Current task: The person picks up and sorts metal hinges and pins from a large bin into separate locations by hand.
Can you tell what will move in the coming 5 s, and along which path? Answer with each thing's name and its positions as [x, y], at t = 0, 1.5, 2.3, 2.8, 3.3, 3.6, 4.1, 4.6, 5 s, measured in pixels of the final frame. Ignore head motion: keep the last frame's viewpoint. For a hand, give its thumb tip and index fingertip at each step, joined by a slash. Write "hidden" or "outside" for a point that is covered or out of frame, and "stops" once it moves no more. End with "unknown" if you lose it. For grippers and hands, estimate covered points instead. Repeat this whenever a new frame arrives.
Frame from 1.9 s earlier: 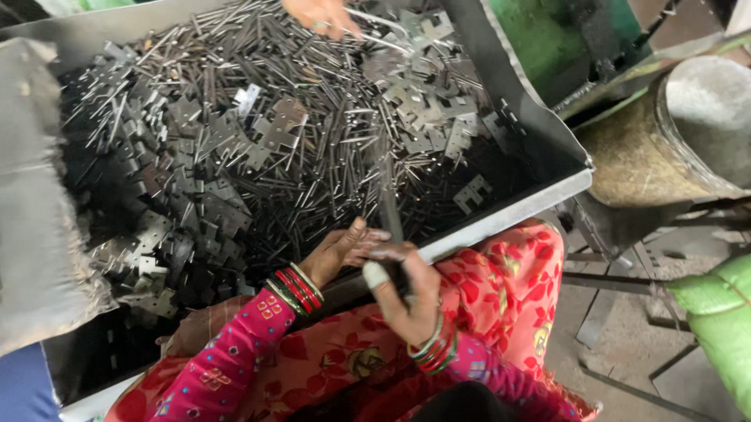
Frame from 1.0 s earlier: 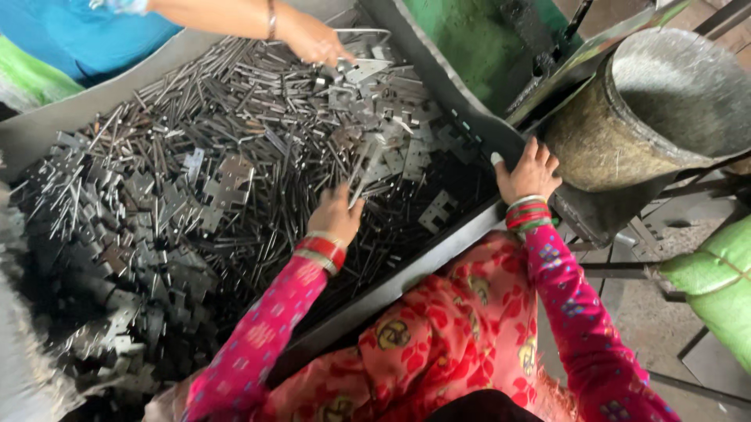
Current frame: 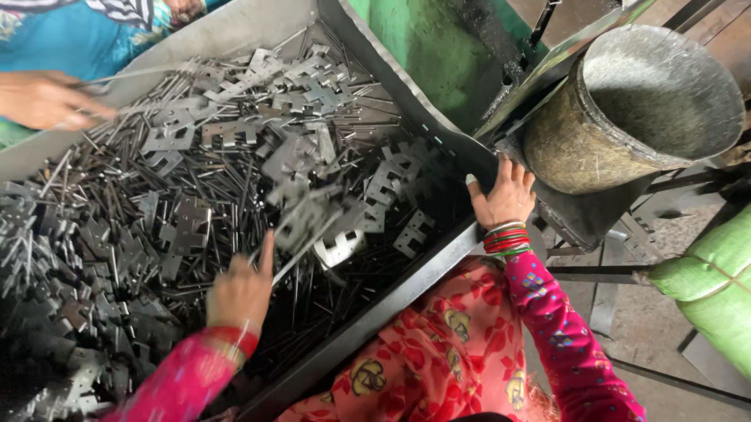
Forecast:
bent wire hook tool: [303, 229] [338, 257] [224, 291] [273, 356] stops
rusty brown hinge: hidden hidden hidden hidden hidden hidden [106, 372] [138, 328] [72, 372]
bunch of dark hinge leaves: hidden hidden hidden [432, 137] [336, 258] [304, 272] [289, 193] [294, 188] [347, 204]
left hand: [243, 276]/[266, 230] [269, 294]/[300, 251] [207, 371]/[191, 337] [292, 344]/[262, 320] [200, 243]/[191, 225] [191, 303]/[183, 291] [134, 328]/[159, 324] [173, 308]/[157, 294] [105, 328]/[112, 307]
right hand: [470, 182]/[505, 153] [470, 177]/[504, 150] [436, 131]/[439, 134] [431, 157]/[437, 141] [323, 263]/[317, 258] [295, 280]/[301, 267] [299, 211]/[297, 198] [298, 205]/[295, 190] [350, 175]/[339, 186]

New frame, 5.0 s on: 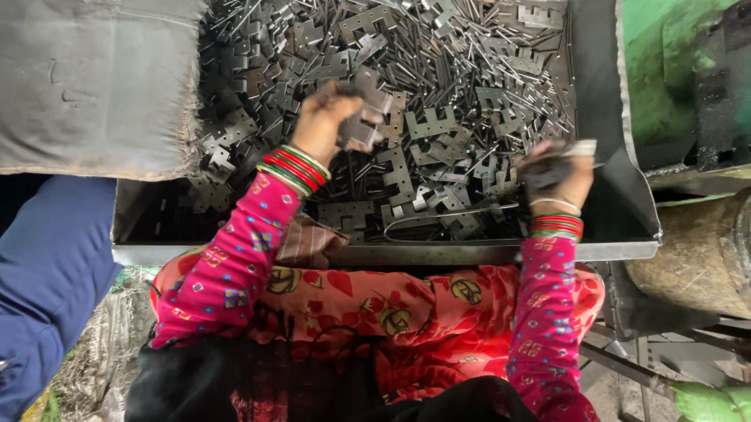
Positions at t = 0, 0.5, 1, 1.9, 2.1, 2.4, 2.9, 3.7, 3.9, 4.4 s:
rusty brown hinge: [364, 111] [273, 74] [83, 86] [83, 86] [83, 86] hidden hidden hidden hidden hidden
grey steel hinge: hidden hidden hidden hidden hidden [357, 176] [392, 144] [398, 136] [422, 185] [47, 47]
bunch of dark hinge leaves: [552, 166] [438, 158] [457, 155] [454, 147] [448, 156] [493, 162] [442, 190] [466, 183] hidden hidden
left hand: [356, 103]/[363, 94] [275, 111]/[263, 106] [233, 82]/[213, 70] [363, 186]/[361, 182] [358, 184]/[358, 176] [345, 178]/[348, 159] [388, 156]/[377, 137] [397, 140]/[400, 134] [429, 199]/[413, 175] [54, 59]/[50, 59]
right hand: [583, 148]/[559, 149] [415, 170]/[425, 149] [459, 159]/[453, 148] [446, 169]/[444, 144] [443, 179]/[442, 153] [531, 139]/[516, 134] [471, 161]/[445, 166] [469, 168]/[465, 159] [440, 171]/[431, 161] [416, 180]/[422, 151]

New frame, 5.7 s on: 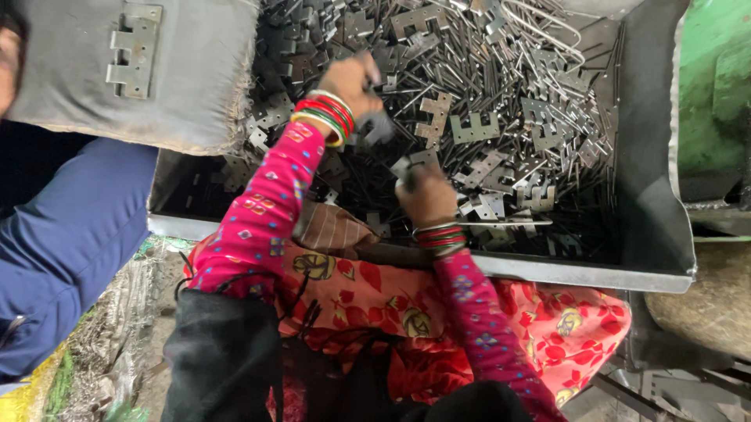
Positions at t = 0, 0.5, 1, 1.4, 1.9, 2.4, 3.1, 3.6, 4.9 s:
bluish steel hinge: [373, 117] [432, 126] [363, 58] [151, 34] [172, 54] stops
silver steel hinge: hidden hidden hidden hidden hidden hidden [427, 76] [457, 144] hidden
bunch of grey hinge leaves: [417, 168] [473, 185] [436, 161] [428, 166] [496, 175] [439, 171] [519, 184] [478, 175] [487, 181]
left hand: [378, 113]/[371, 91] [432, 139]/[443, 119] [359, 84]/[358, 77] [168, 23]/[152, 9] [365, 117]/[360, 113] [365, 132]/[342, 107] [419, 68]/[426, 53] [438, 160]/[445, 143] [229, 20]/[217, 10]
right hand: [399, 185]/[412, 181] [482, 166]/[471, 160] [424, 171]/[445, 159] [424, 170]/[441, 164] [518, 178]/[513, 173] [431, 167]/[434, 162] [532, 162]/[527, 159] [468, 182]/[469, 162] [491, 164]/[488, 161]

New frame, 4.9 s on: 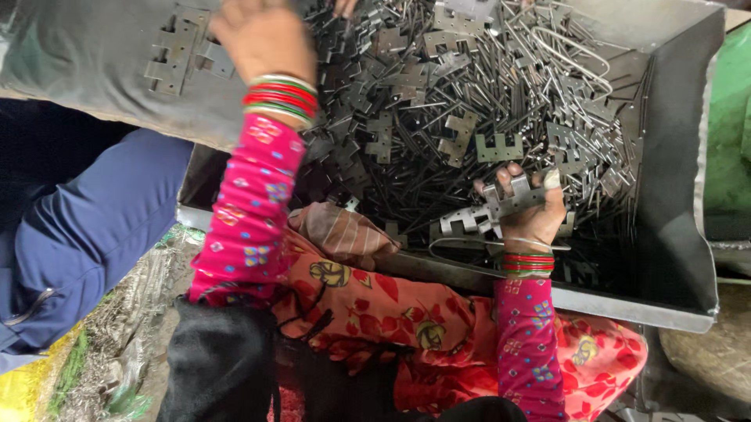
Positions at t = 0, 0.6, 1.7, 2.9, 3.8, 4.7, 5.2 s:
tan steel hinge: hidden hidden [476, 134] [173, 65] [173, 65] hidden hidden
brownish steel hinge: hidden hidden hidden [459, 106] [512, 201] [451, 124] [195, 27]
bunch of grey hinge leaves: [516, 196] [453, 183] hidden hidden hidden hidden hidden
left hand: [284, 23]/[273, 13] [384, 123]/[376, 110] [457, 149]/[457, 127] [476, 126]/[461, 110] [514, 202]/[489, 181] [431, 144]/[437, 132] [196, 48]/[191, 35]
right hand: [522, 180]/[519, 176] [463, 192]/[457, 179] [497, 166]/[506, 143] [487, 178]/[510, 178] [518, 192]/[501, 188] [590, 208]/[594, 199] [559, 208]/[556, 203]

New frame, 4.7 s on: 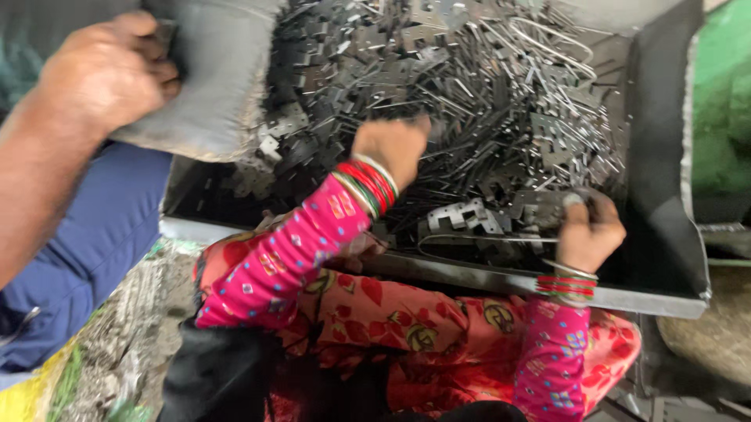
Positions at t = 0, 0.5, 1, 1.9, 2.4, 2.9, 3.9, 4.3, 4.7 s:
brownish steel hinge: [417, 124] [153, 41] [172, 63] [172, 63] hidden hidden hidden hidden hidden
dull steel hinge: hidden hidden hidden [428, 135] [436, 139] [173, 26] [188, 50] stops
pale steel hinge: hidden hidden hidden hidden hidden hidden hidden [428, 109] [455, 164]
bunch of steel hinge leaves: [552, 209] [547, 212] [504, 198] [509, 215] [497, 217] [490, 216] [455, 197] [497, 191] [489, 205]
left hand: [410, 144]/[416, 131] [169, 61]/[163, 47] [354, 157]/[352, 154] [428, 125]/[432, 123] [422, 165]/[428, 140] [192, 38]/[194, 41] [355, 123]/[355, 125] [420, 112]/[415, 100] [463, 167]/[452, 163]
right hand: [575, 199]/[578, 191] [543, 202]/[541, 196] [493, 211]/[500, 197] [523, 202]/[513, 195] [471, 217]/[493, 208] [472, 219]/[495, 216] [440, 197]/[450, 192] [479, 186]/[484, 179] [502, 201]/[490, 192]

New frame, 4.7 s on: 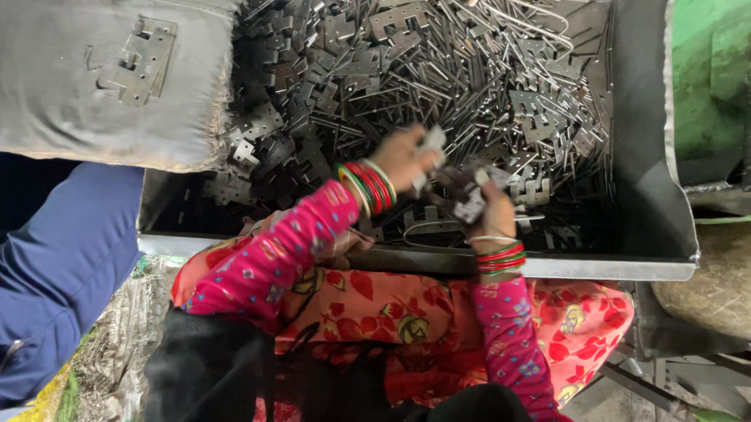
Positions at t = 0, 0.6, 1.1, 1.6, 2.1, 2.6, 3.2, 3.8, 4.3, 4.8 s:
pale steel hinge: [429, 152] [433, 125] [103, 38] [130, 70] stops
shiny steel hinge: hidden hidden hidden hidden [373, 138] [421, 139] [418, 124] [139, 43] [106, 41] [83, 76]
bunch of steel hinge leaves: [469, 190] [482, 164] [509, 171] [558, 191] [426, 195] [490, 202] [519, 178] [491, 172] [465, 205] [531, 209]
left hand: [438, 155]/[427, 151] [423, 136]/[433, 121] [106, 51]/[104, 47] [326, 156]/[328, 146] [360, 140]/[356, 132] [428, 137]/[425, 129] [400, 148]/[397, 126] [107, 48]/[113, 53] [99, 21]/[84, 33] [323, 156]/[319, 151]
right hand: [481, 184]/[469, 176] [467, 187]/[470, 176] [537, 191]/[545, 174] [549, 208]/[542, 185] [435, 196]/[425, 188] [494, 187]/[480, 176] [513, 168]/[531, 168] [492, 186]/[494, 179] [486, 199]/[478, 196] [563, 187]/[542, 195]

